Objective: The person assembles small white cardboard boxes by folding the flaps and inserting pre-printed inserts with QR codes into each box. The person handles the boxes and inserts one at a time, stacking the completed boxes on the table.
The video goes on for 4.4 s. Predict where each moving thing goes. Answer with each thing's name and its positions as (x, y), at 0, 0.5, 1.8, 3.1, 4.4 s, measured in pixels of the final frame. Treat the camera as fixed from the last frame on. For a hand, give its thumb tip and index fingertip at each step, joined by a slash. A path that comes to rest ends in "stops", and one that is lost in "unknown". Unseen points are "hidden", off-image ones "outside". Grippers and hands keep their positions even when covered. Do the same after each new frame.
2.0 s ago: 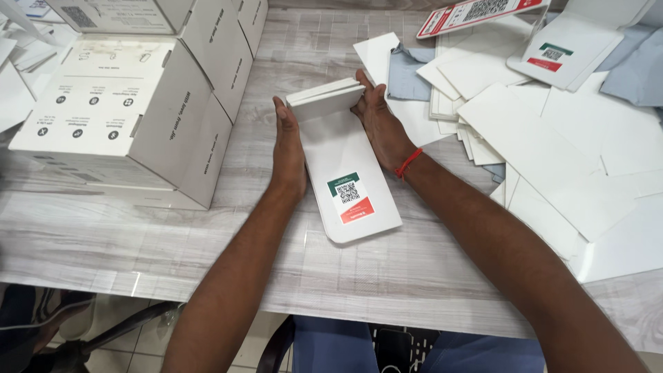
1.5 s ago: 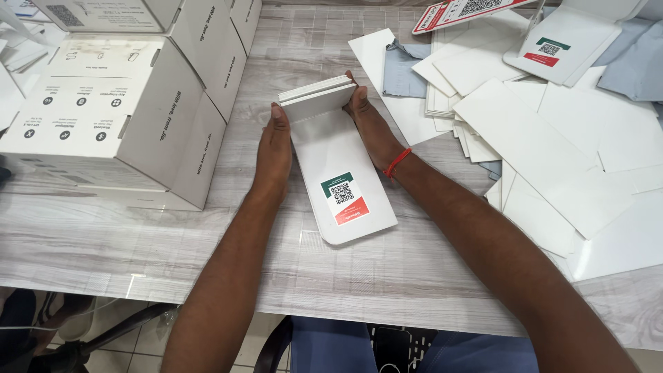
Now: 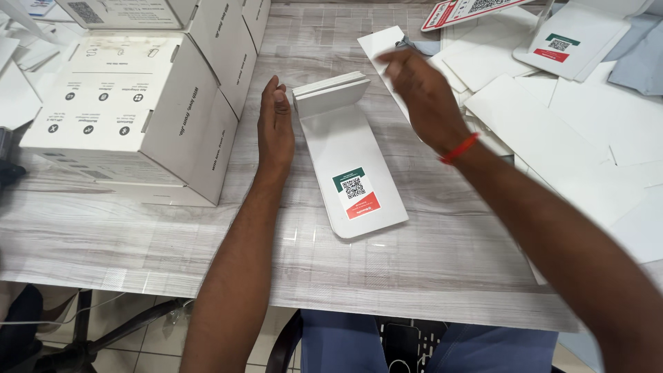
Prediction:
stack of white folded stands: (346, 161) (328, 138) (287, 39) (292, 44) (335, 46)
left hand: (277, 94)/(275, 79) (279, 89)/(270, 77) (312, 111)/(303, 91) (303, 110)/(291, 89) (302, 112)/(255, 83)
right hand: (393, 86)/(379, 77) (356, 217)/(318, 185) (291, 99)/(272, 60) outside (392, 47)/(407, 24)

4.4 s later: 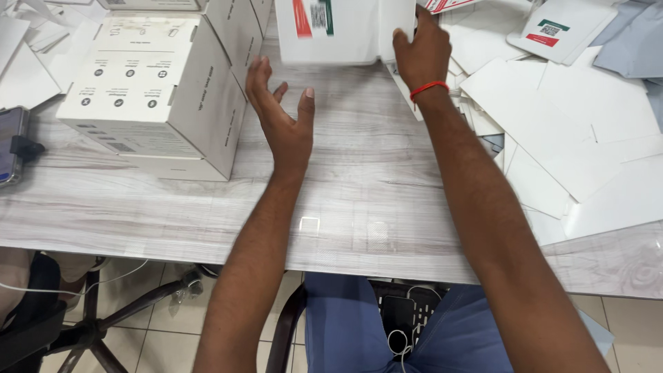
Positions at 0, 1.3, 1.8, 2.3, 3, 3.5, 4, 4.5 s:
stack of white folded stands: (342, 29) (344, 72) (347, 88) (336, 99) (339, 65) (338, 71) (337, 66) (340, 61)
left hand: (312, 89)/(268, 61) (331, 94)/(311, 68) (328, 91)/(311, 67) (329, 104)/(307, 84) (337, 116)/(305, 35) (325, 89)/(303, 44) (323, 77)/(309, 59) (339, 84)/(310, 69)
right hand: (397, 30)/(411, 8) (357, 77)/(372, 81) (363, 115)/(373, 78) (360, 138)/(352, 109) (362, 129)/(354, 97) (363, 119)/(359, 94) (365, 117)/(360, 90) (356, 124)/(371, 70)

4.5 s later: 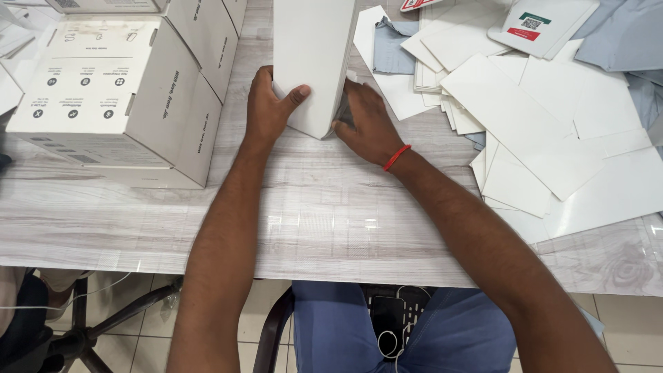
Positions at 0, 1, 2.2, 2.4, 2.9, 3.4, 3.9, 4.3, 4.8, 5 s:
stack of white folded stands: (311, 64) (310, 52) (304, 28) (291, 6) outside outside outside outside (292, 7) (303, 22)
left hand: (310, 89)/(283, 73) (310, 95)/(288, 68) (296, 92)/(267, 53) (285, 86)/(252, 47) (290, 86)/(269, 56) (286, 87)/(276, 57) (288, 88)/(281, 61) (290, 86)/(281, 60) (295, 70)/(255, 37) (298, 63)/(256, 38)
right hand: (331, 128)/(344, 73) (335, 121)/(355, 55) (324, 110)/(349, 37) (312, 77)/(335, 3) (293, 30)/outside (293, 27)/outside (293, 26)/outside (291, 3)/outside (315, 57)/(321, 38) (326, 97)/(335, 74)

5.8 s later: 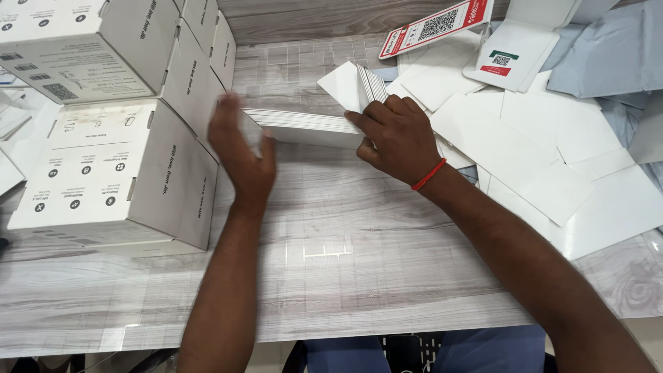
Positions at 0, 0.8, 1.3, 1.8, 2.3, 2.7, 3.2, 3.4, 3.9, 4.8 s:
stack of white folded stands: (316, 126) (323, 146) (324, 150) (324, 150) (325, 144) (326, 136) stops
red Airtel QR code stand: (435, 26) (435, 26) (423, 30) (470, 32) (357, 182) (359, 164) (355, 165) (351, 160) (350, 161) (334, 156)
left hand: (268, 129)/(238, 101) (329, 153)/(306, 122) (332, 154)/(316, 124) (330, 154)/(314, 124) (321, 148)/(318, 127) (325, 147)/(319, 126) (335, 157)/(320, 127) (333, 154)/(321, 123) (338, 154)/(310, 120) (327, 153)/(312, 121)
right hand: (367, 139)/(348, 114) (363, 146)/(339, 126) (445, 38)/(442, 7) (532, 36)/outside (399, 182)/(391, 131) (417, 180)/(412, 162) (409, 180)/(416, 142) (403, 192)/(404, 164) (392, 192)/(405, 128) (365, 186)/(382, 123)

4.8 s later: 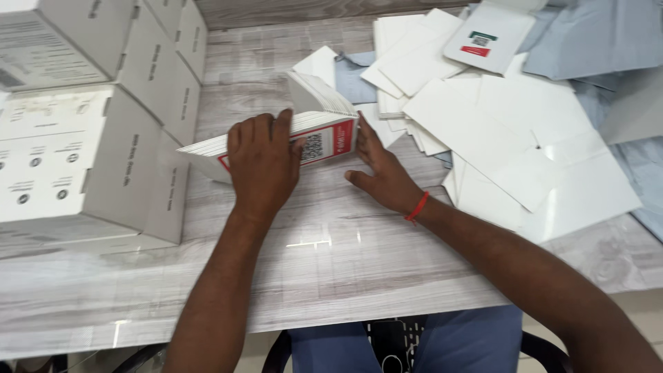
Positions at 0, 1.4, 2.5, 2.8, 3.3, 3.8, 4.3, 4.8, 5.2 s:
red Airtel QR code stand: (311, 146) (308, 150) (302, 153) (302, 153) (299, 155) (294, 139) hidden hidden hidden
white stand with small QR sticker: (491, 33) (515, 89) (366, 141) (357, 130) (341, 150) (308, 151) stops
left hand: (304, 143)/(286, 110) (298, 141)/(283, 112) (294, 140)/(282, 117) (296, 141)/(284, 118) (284, 139)/(265, 118) (282, 145)/(258, 117) (286, 144)/(272, 115) (277, 141)/(272, 114) (278, 143)/(273, 116)
right hand: (345, 176)/(360, 110) (488, 57)/(494, 54) (296, 232)/(300, 230) (299, 209)/(296, 212) (361, 143)/(392, 84) (345, 153)/(361, 106) (343, 162)/(363, 98) (352, 143)/(360, 86) (474, 81)/(500, 37)

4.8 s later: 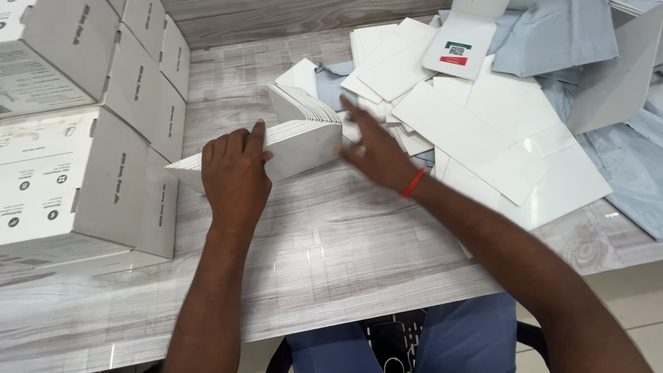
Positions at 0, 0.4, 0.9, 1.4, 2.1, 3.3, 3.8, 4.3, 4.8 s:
white stand with small QR sticker: (462, 41) (461, 44) (490, 8) (412, 92) (324, 165) (303, 156) (303, 156) (310, 156) (311, 155)
left hand: (267, 151)/(260, 124) (268, 152)/(262, 126) (270, 151)/(262, 125) (271, 154)/(263, 126) (277, 153)/(262, 127) (288, 161)/(269, 127) (284, 157)/(275, 125) stops
right hand: (339, 149)/(343, 93) (454, 83)/(474, 42) (514, 41)/(506, 32) (412, 122)/(411, 120) (340, 175)/(326, 157) (338, 162)/(355, 103) (336, 166)/(340, 108) (340, 164)/(338, 106) (660, 60)/(627, 37)

